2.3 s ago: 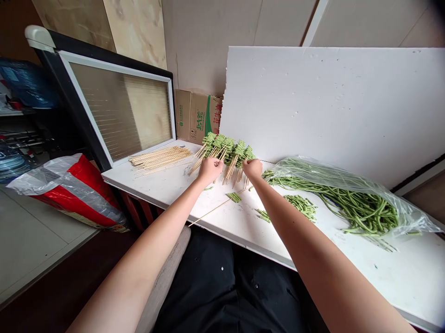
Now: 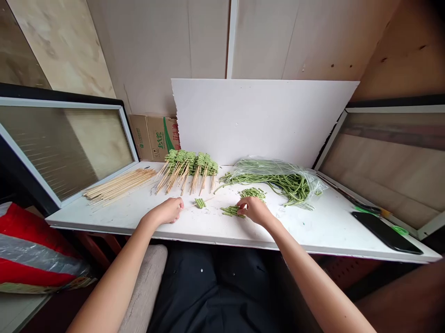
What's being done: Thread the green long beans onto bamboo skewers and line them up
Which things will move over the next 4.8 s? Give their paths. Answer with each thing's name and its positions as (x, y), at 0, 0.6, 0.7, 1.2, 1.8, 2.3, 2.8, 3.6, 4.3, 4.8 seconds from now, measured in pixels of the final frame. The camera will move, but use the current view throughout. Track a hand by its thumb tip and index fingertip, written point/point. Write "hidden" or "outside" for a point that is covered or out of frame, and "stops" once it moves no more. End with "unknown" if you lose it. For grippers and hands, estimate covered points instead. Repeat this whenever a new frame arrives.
bamboo skewer with green bean pieces: (199, 203) (202, 195) (203, 195) (207, 192) (212, 188) (224, 189) stops
short green bean piece: hidden (239, 214) (239, 215) (247, 211) (244, 193) (249, 185) (248, 186) (248, 186) (248, 186) (245, 183)
left hand: (182, 213)/(182, 211) (180, 200)/(184, 200) (181, 199)/(184, 200) (185, 195)/(187, 197) (188, 193)/(191, 195) (202, 198)/(203, 199) (201, 198)/(202, 199) (202, 200)/(205, 201) (202, 200)/(204, 202) (199, 197)/(203, 200)
right hand: (240, 211)/(236, 208) (241, 217)/(242, 218) (243, 218)/(243, 217) (248, 216)/(247, 215) (243, 193)/(242, 192) (252, 181)/(249, 184) (252, 182)/(249, 184) (251, 183)/(248, 185) (251, 184)/(248, 187) (248, 186)/(246, 187)

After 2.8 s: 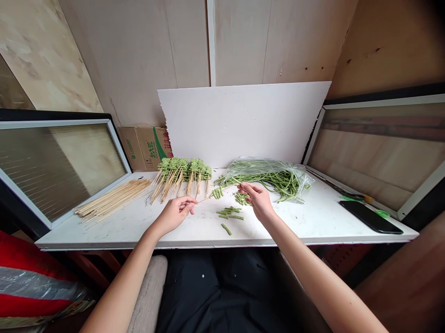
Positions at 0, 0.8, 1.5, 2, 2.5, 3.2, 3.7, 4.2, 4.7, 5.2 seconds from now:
short green bean piece: (239, 187) (239, 187) (239, 187) (236, 185) (227, 190) (216, 185) (218, 184) (225, 190) stops
short green bean piece: (227, 229) (227, 229) (227, 229) (227, 229) (227, 229) (226, 228) (228, 204) (244, 182) stops
left hand: (195, 204)/(197, 205) (197, 205)/(199, 206) (196, 205)/(199, 207) (193, 203)/(198, 205) (197, 204)/(201, 206) (187, 199)/(191, 200) (188, 198)/(192, 199) (194, 202)/(197, 204) stops
right hand: (242, 183)/(240, 185) (241, 184)/(239, 186) (241, 185)/(240, 188) (239, 187)/(237, 188) (231, 193)/(231, 194) (223, 225)/(232, 223) (230, 206)/(231, 208) (245, 184)/(241, 185) stops

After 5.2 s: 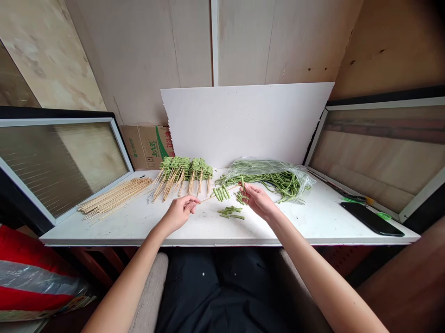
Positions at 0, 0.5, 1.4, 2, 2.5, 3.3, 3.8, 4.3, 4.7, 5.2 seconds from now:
short green bean piece: (243, 183) (242, 183) (241, 183) (240, 184) (233, 190) (227, 187) (227, 186) (229, 189) stops
short green bean piece: hidden hidden hidden hidden hidden (236, 217) (241, 184) stops
right hand: (244, 184)/(241, 187) (244, 185)/(241, 187) (243, 185)/(241, 187) (241, 188)/(239, 189) (235, 191)/(234, 193) (238, 221)/(238, 219) (245, 187)/(242, 191) (247, 184)/(244, 184) (246, 185)/(244, 187) (245, 185)/(245, 188)

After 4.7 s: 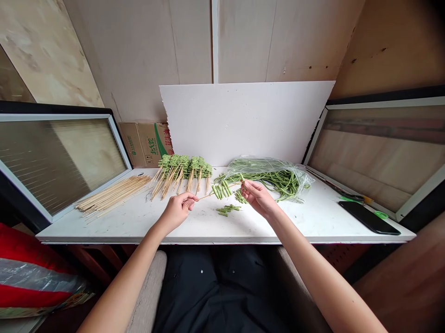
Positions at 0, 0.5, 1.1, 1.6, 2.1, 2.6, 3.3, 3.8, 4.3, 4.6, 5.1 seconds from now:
short green bean piece: (242, 179) (242, 180) (241, 182) (242, 180) (234, 187) (226, 185) (228, 189) stops
short green bean piece: hidden hidden hidden hidden hidden (233, 208) (243, 183) stops
right hand: (245, 183)/(243, 185) (244, 184)/(244, 186) (241, 186)/(242, 188) (243, 182)/(243, 187) (236, 188)/(233, 190) (234, 209)/(234, 208) (243, 185)/(241, 185) (242, 185)/(238, 186) (241, 187)/(238, 187) (240, 188)/(237, 189) (241, 185)/(239, 185)

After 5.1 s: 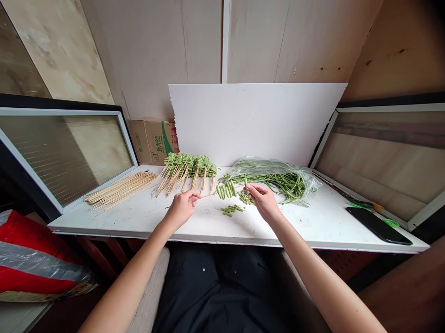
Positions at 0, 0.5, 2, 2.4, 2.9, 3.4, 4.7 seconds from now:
short green bean piece: (245, 183) (244, 185) (225, 181) (228, 182) (237, 189) stops
short green bean piece: hidden hidden (238, 207) (246, 193) (249, 184) (247, 184) (245, 185)
left hand: (193, 199)/(199, 200) (191, 203)/(199, 201) (196, 197)/(195, 199) (198, 197)/(197, 200) (203, 200)/(202, 202) stops
right hand: (247, 186)/(245, 186) (244, 187)/(243, 189) (241, 205)/(241, 209) (243, 191)/(244, 193) (251, 185)/(246, 186) (249, 185)/(245, 186) (246, 186)/(244, 188)

